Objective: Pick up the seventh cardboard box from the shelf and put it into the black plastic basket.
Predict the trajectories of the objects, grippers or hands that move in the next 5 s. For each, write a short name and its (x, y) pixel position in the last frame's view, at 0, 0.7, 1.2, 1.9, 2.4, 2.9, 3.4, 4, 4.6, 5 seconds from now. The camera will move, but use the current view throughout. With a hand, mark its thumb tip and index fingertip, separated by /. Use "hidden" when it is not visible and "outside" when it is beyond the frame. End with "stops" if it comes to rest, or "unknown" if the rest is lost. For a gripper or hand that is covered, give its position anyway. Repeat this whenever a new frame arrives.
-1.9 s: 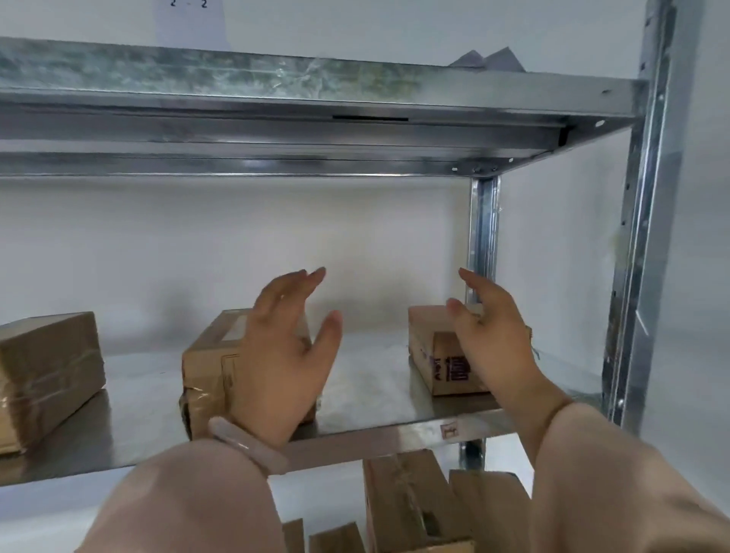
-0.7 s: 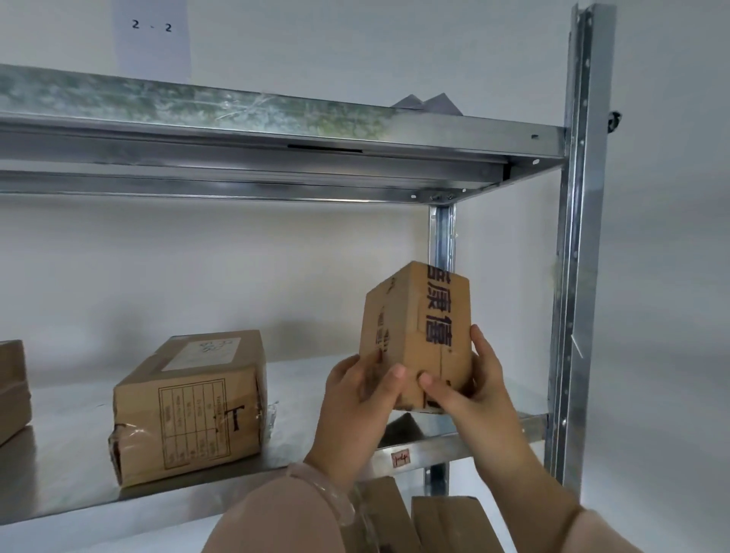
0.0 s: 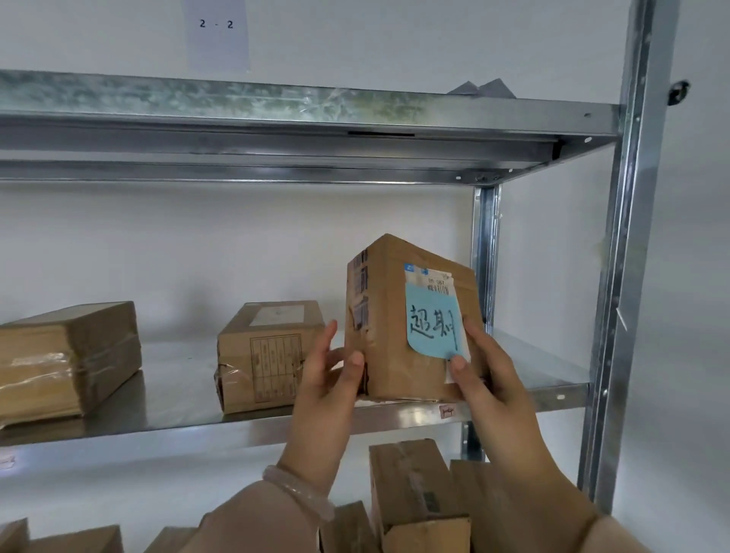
cardboard box with printed characters and blue note: (413, 319) outside hidden hidden hidden outside outside outside outside outside
left hand: (358, 352)/(345, 321) outside unknown
right hand: (456, 359)/(466, 318) outside unknown

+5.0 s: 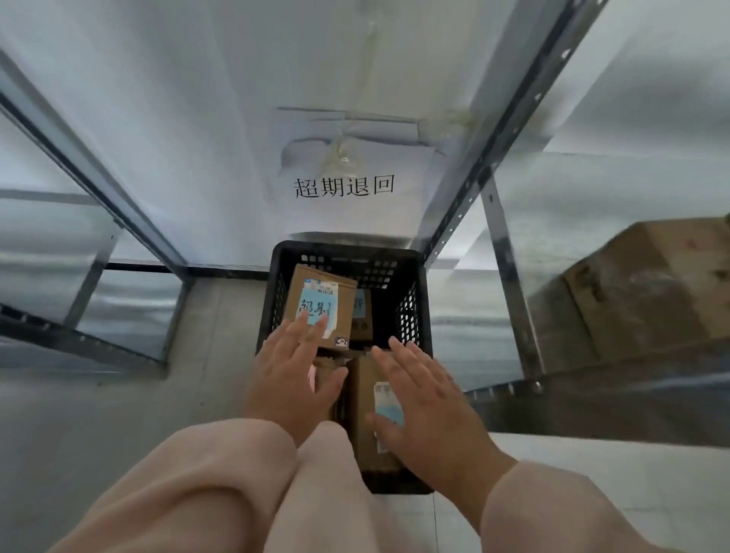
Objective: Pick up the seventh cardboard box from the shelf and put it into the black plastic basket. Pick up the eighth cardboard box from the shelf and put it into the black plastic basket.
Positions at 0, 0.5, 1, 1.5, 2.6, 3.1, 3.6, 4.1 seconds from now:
small cardboard box with pink note: (644, 291) (644, 291) (644, 291) (664, 292) outside outside (419, 505) (296, 415)
left hand: (343, 366)/(322, 312) outside outside outside outside outside outside/(366, 516) (264, 443)/(254, 412)
right hand: (364, 410)/(375, 340) outside outside outside outside outside outside/(478, 498) (371, 475)/(364, 412)

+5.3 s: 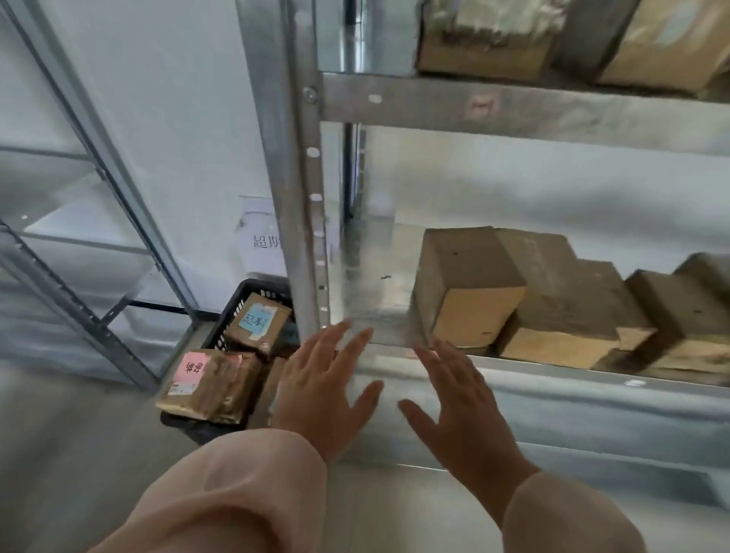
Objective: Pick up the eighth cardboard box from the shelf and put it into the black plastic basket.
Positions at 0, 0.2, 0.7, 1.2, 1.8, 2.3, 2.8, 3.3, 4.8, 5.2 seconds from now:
large cardboard box with white label marked 5082: (468, 285) (468, 285) (464, 289) (433, 254) (434, 258) (421, 268) (401, 278) stops
long cardboard box with blue note marked 7786: (550, 299) (550, 299) (550, 299) (550, 299) (550, 299) (550, 299) (550, 299) (547, 294) (558, 267) (597, 293)
left hand: (381, 382)/(367, 327) (465, 365)/(443, 306) (466, 278)/(434, 241) (450, 233)/(401, 236) (396, 246)/(407, 255) (410, 239)/(410, 254) (398, 248)/(386, 225) (548, 285)/(524, 241) (567, 294)/(546, 298) (557, 322)/(541, 290)
right hand: (398, 399)/(415, 339) (480, 391)/(503, 329) (511, 291)/(525, 264) (470, 249)/(465, 225) (500, 231)/(481, 232) (447, 272)/(457, 242) (454, 275)/(463, 243) (575, 310)/(613, 284) (630, 276)/(623, 245) (657, 320)/(649, 280)

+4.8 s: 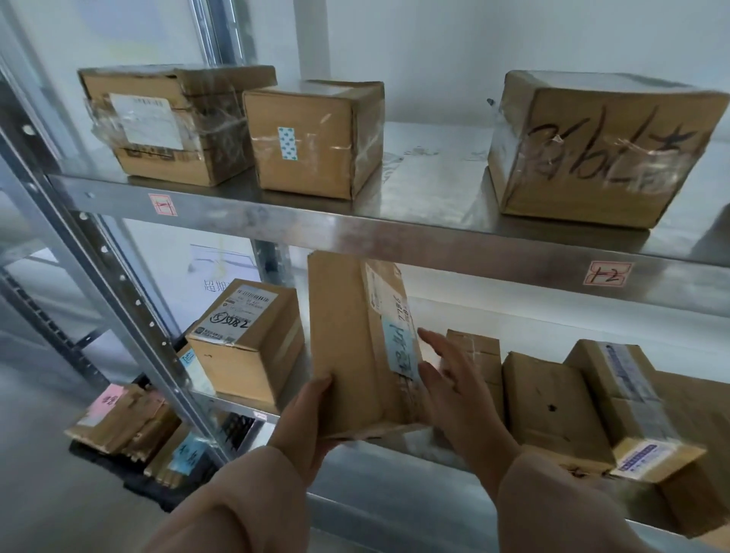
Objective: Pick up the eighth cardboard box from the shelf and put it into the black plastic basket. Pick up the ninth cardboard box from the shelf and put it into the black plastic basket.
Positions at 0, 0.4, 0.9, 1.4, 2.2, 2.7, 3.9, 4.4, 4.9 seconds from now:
long cardboard box with blue note marked 7786: (365, 345) (377, 384) outside outside (86, 417) (172, 414) (172, 437) stops
small narrow cardboard box with white label: (477, 363) (477, 363) (477, 363) (477, 363) (477, 363) (477, 363) (477, 363) (477, 363) (467, 376)
left hand: (336, 377)/(338, 378) (317, 407)/(318, 370) outside/(159, 505) outside (62, 455)/(68, 414) (147, 443)/(161, 407) outside/(256, 473) (407, 461)/(412, 399) (460, 413)/(473, 377)
right hand: (417, 363)/(417, 330) (410, 418)/(421, 371) outside/(290, 530) outside/(95, 539) (65, 466)/(111, 422) (116, 468)/(142, 429) outside/(311, 543) (392, 523)/(452, 469) (439, 450)/(475, 418)

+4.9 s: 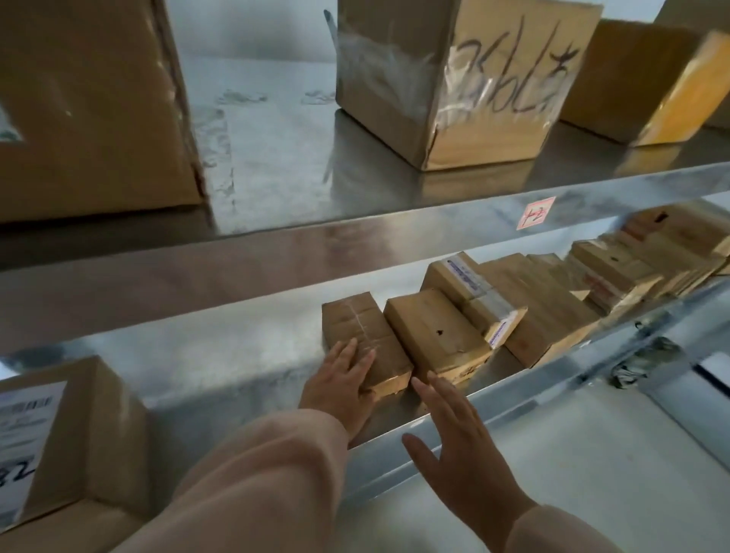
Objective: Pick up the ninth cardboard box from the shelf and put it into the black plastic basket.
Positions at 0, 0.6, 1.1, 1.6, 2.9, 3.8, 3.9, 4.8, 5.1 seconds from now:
small narrow cardboard box with white label: (365, 342) (312, 345) (299, 367) (289, 390) stops
small cardboard box with hole and blue note: (437, 335) (437, 335) (437, 335) (437, 335) (417, 340) (421, 330) (416, 332) outside outside
left hand: (377, 381)/(372, 340) (318, 363)/(294, 352) (295, 397)/(275, 381) (303, 364)/(265, 334) (458, 348)/(377, 343) (444, 349)/(416, 343) (450, 358)/(412, 343) outside outside
right hand: (395, 437)/(408, 384) (322, 403)/(317, 373) (314, 415)/(316, 366) (392, 352)/(387, 322) (466, 349)/(445, 323) (453, 364)/(443, 311) (452, 370)/(444, 311) outside outside

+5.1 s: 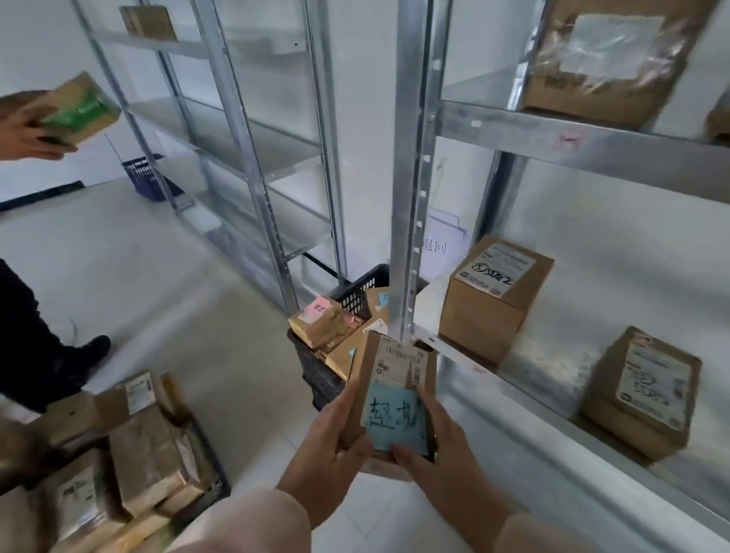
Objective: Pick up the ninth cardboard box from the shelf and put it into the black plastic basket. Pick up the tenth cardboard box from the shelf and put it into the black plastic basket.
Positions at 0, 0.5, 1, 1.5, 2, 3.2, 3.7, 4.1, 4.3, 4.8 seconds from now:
small cardboard box with hole and blue note: (391, 401) (334, 324) (320, 268) (359, 261) (384, 279) (376, 280) (376, 280) hidden hidden hidden
left hand: (368, 433)/(360, 378) (321, 347)/(314, 315) (309, 281)/(308, 260) (348, 260)/(353, 247) (369, 279)/(376, 266) (342, 317)/(368, 291) (545, 466)/(605, 415) outside outside outside
right hand: (385, 444)/(411, 384) (333, 344)/(352, 307) (333, 271)/(347, 257) (353, 252)/(371, 247) (369, 273)/(385, 262) (342, 333)/(379, 305) (554, 525)/(712, 546) outside outside outside

